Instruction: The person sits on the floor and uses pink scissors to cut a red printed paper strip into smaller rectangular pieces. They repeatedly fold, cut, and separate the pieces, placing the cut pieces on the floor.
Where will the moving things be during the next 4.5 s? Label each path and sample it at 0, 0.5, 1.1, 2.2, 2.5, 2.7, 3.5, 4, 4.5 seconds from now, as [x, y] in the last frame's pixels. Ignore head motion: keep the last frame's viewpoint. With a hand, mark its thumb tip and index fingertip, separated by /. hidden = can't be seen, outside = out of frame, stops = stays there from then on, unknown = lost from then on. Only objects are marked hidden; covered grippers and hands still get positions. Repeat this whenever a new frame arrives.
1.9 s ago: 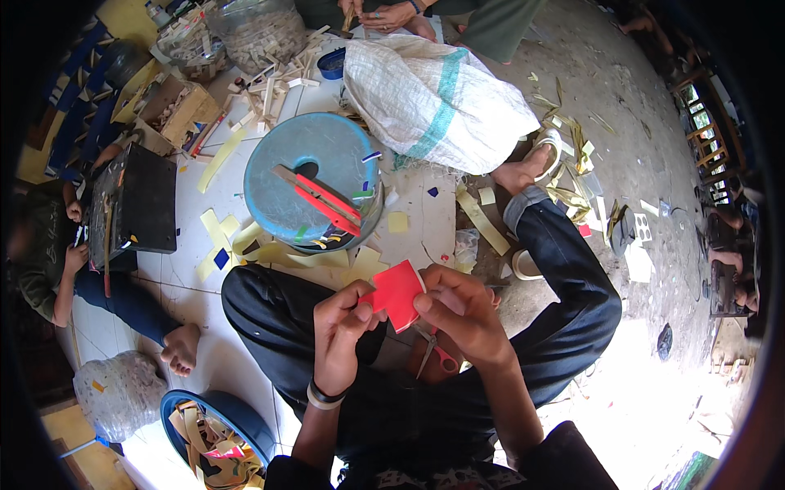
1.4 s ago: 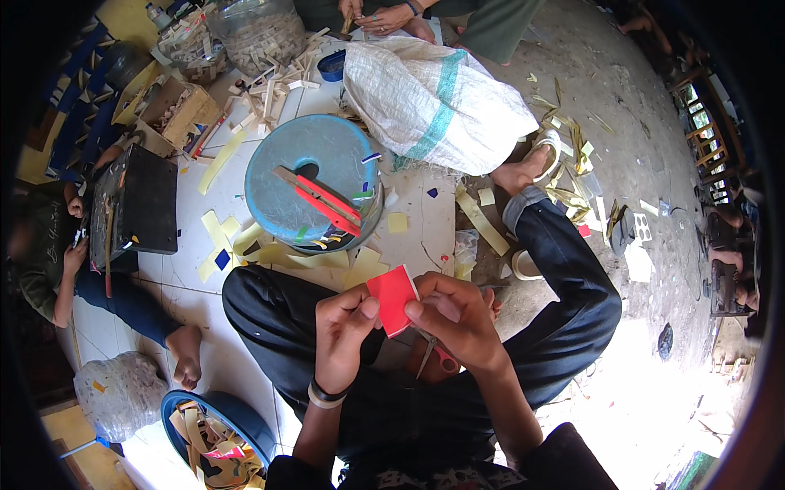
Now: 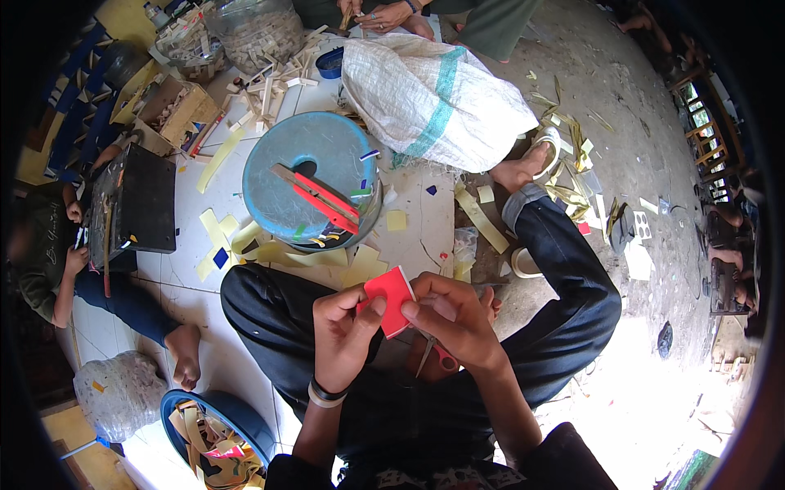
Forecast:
red paper-covered craft piece with white lettering: [389, 300] [389, 301] [388, 296] [395, 306] [409, 309] [415, 309] [360, 281] [342, 268] [352, 268]
pink scissors: [435, 354] [435, 354] [435, 354] [435, 354] [435, 354] [435, 354] [432, 345] [444, 333] [450, 308]
left hand: [383, 298]/[382, 312] [384, 301]/[384, 311] [388, 308]/[383, 314] [385, 311]/[376, 327] [401, 312]/[386, 328] [403, 312]/[395, 326] [358, 281]/[367, 284] [338, 285]/[347, 263] [356, 289]/[359, 261]
right hand: [403, 309]/[405, 313] [402, 309]/[404, 314] [399, 296]/[390, 293] [394, 318]/[397, 255] [408, 307]/[413, 256] [410, 307]/[419, 263] [447, 339]/[432, 309] [461, 351]/[447, 329] [451, 336]/[443, 296]

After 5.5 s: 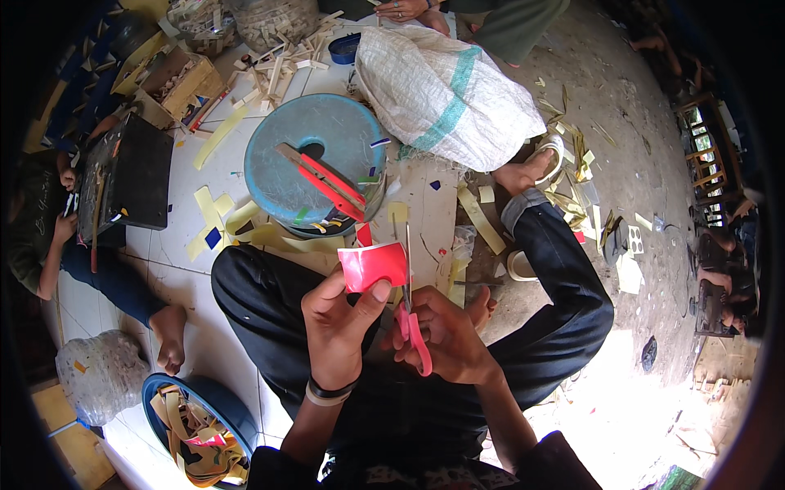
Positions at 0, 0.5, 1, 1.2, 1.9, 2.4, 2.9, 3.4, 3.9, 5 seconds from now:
red paper-covered craft piece with white lettering: [373, 265] [375, 268] [383, 275] [384, 277] [379, 280] [391, 277] [404, 293] [406, 301] [404, 317] [390, 307]
pink scissors: [408, 311] [408, 312] [419, 313] [415, 310] [426, 290] hidden hidden hidden hidden hidden
left hand: [387, 289]/[383, 269] [389, 292]/[385, 274] [393, 297]/[388, 282] [393, 300]/[391, 286] [393, 303]/[390, 286] [401, 301]/[400, 284] [418, 328]/[410, 300] [418, 337]/[410, 310] [413, 357]/[417, 322] [417, 335]/[371, 285]
right hand: [398, 357]/[397, 311] [399, 355]/[397, 314] [409, 364]/[403, 315] [406, 360]/[402, 310] [406, 325]/[415, 280] [416, 298]/[409, 284] [421, 306]/[415, 299] [424, 309]/[406, 283] [408, 331]/[408, 302] [405, 314]/[404, 309]

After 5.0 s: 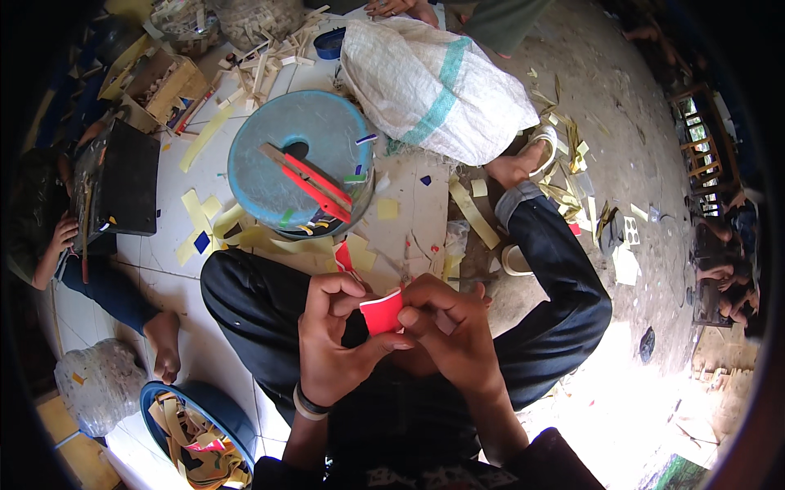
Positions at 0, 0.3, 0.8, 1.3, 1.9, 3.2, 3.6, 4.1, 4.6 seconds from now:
red paper-covered craft piece with white lettering: [380, 311] [370, 300] [399, 265] [390, 262] [383, 263] [381, 277] [360, 272] [373, 277] [374, 310]
left hand: [409, 340]/[359, 289] [404, 331]/[363, 280] [381, 302]/[370, 286] [376, 303]/[367, 287] [382, 301]/[376, 286] [385, 288]/[382, 275] [345, 263]/[344, 282] [315, 249]/[321, 241] [363, 295]/[351, 301]
right hand: [396, 318]/[394, 313] [388, 309]/[386, 299] [388, 301]/[391, 291] [381, 302]/[386, 290] [390, 290]/[398, 284] [395, 305]/[402, 300] [373, 300]/[381, 294] [383, 302]/[389, 300] [388, 326]/[395, 320]

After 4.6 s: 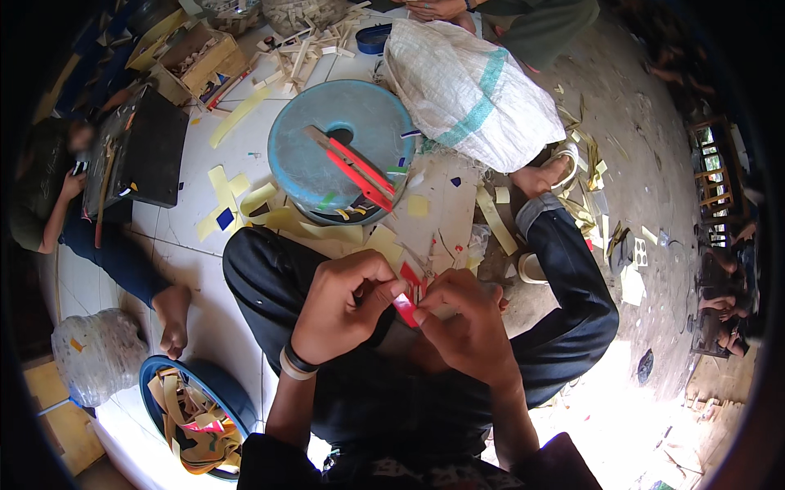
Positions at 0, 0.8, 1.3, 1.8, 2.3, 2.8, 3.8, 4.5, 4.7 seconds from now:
red paper-covered craft piece with white lettering: [407, 298] [391, 299] [403, 292] [417, 272] [413, 288] [419, 276] [432, 254] [394, 265] [385, 260]
left hand: [398, 282]/[386, 287] [401, 317]/[391, 326] [402, 312]/[391, 319] [376, 275]/[379, 284] [415, 287]/[396, 303] [422, 295]/[396, 301] [408, 269]/[403, 270] [390, 293]/[393, 274] [387, 287]/[378, 264]
right hand: [419, 314]/[428, 309] [407, 334]/[416, 320] [415, 324]/[427, 315] [425, 299]/[435, 290] [420, 314]/[430, 302] [424, 311]/[434, 298] [442, 267]/[436, 264] [399, 254]/[388, 257] [390, 252]/[381, 260]

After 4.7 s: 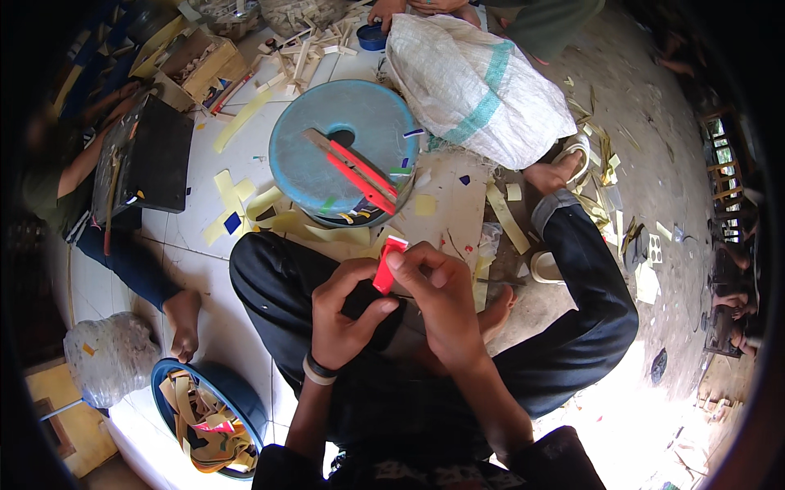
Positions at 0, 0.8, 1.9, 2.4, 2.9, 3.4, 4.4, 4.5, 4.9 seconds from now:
red paper-covered craft piece with white lettering: [389, 265] [341, 206] [351, 217] [346, 210] [353, 202] [355, 202] [347, 201] [344, 201] [339, 205]
red utility knife: hidden [345, 158] [391, 216] [392, 212] [393, 213] [397, 218] [385, 216] [380, 216] [373, 218]
left hand: [392, 292]/[382, 269] [344, 220]/[334, 213] [353, 232]/[346, 223] [350, 226]/[338, 207] [354, 225]/[351, 202] [351, 227]/[352, 201] [346, 211]/[347, 195] [342, 211]/[343, 195] [337, 210]/[336, 196]
right hand: [394, 257]/[385, 265] [362, 178]/[363, 149] [409, 235]/[388, 193] [407, 232]/[384, 189] [413, 233]/[381, 192] [419, 233]/[375, 188] [406, 236]/[367, 187] [402, 237]/[364, 190] [389, 234]/[351, 186]

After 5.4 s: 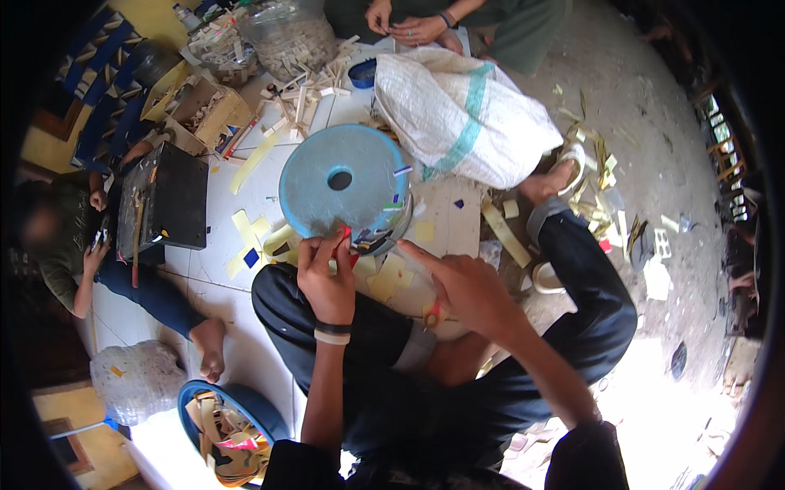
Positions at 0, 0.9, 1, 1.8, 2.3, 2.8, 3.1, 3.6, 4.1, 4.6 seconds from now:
red paper-covered craft piece with white lettering: [346, 240] [367, 288] [372, 294] [354, 305] [349, 292] [360, 297] [362, 297] [358, 300] [383, 296] [395, 304]
red utility knife: [429, 277] [382, 197] stops
thin paper sliver: hidden hidden hidden hidden hidden hidden [401, 265] [411, 277] [398, 282] [417, 299]
left hand: [344, 244]/[341, 231] [322, 287]/[329, 270] [327, 285]/[336, 270] [344, 318]/[331, 296] [361, 300]/[361, 299] [373, 301]/[374, 302] [374, 300]/[374, 300] [376, 301]/[372, 294] [400, 300]/[393, 290] [408, 304]/[406, 296]
right hand: [440, 282]/[403, 238] [398, 274]/[393, 248] [408, 296]/[398, 273] [369, 310]/[360, 318] [443, 308]/[451, 296] [394, 268]/[402, 257] [403, 276]/[409, 267] [403, 283]/[404, 276] [416, 311]/[420, 300] [422, 309]/[423, 299]

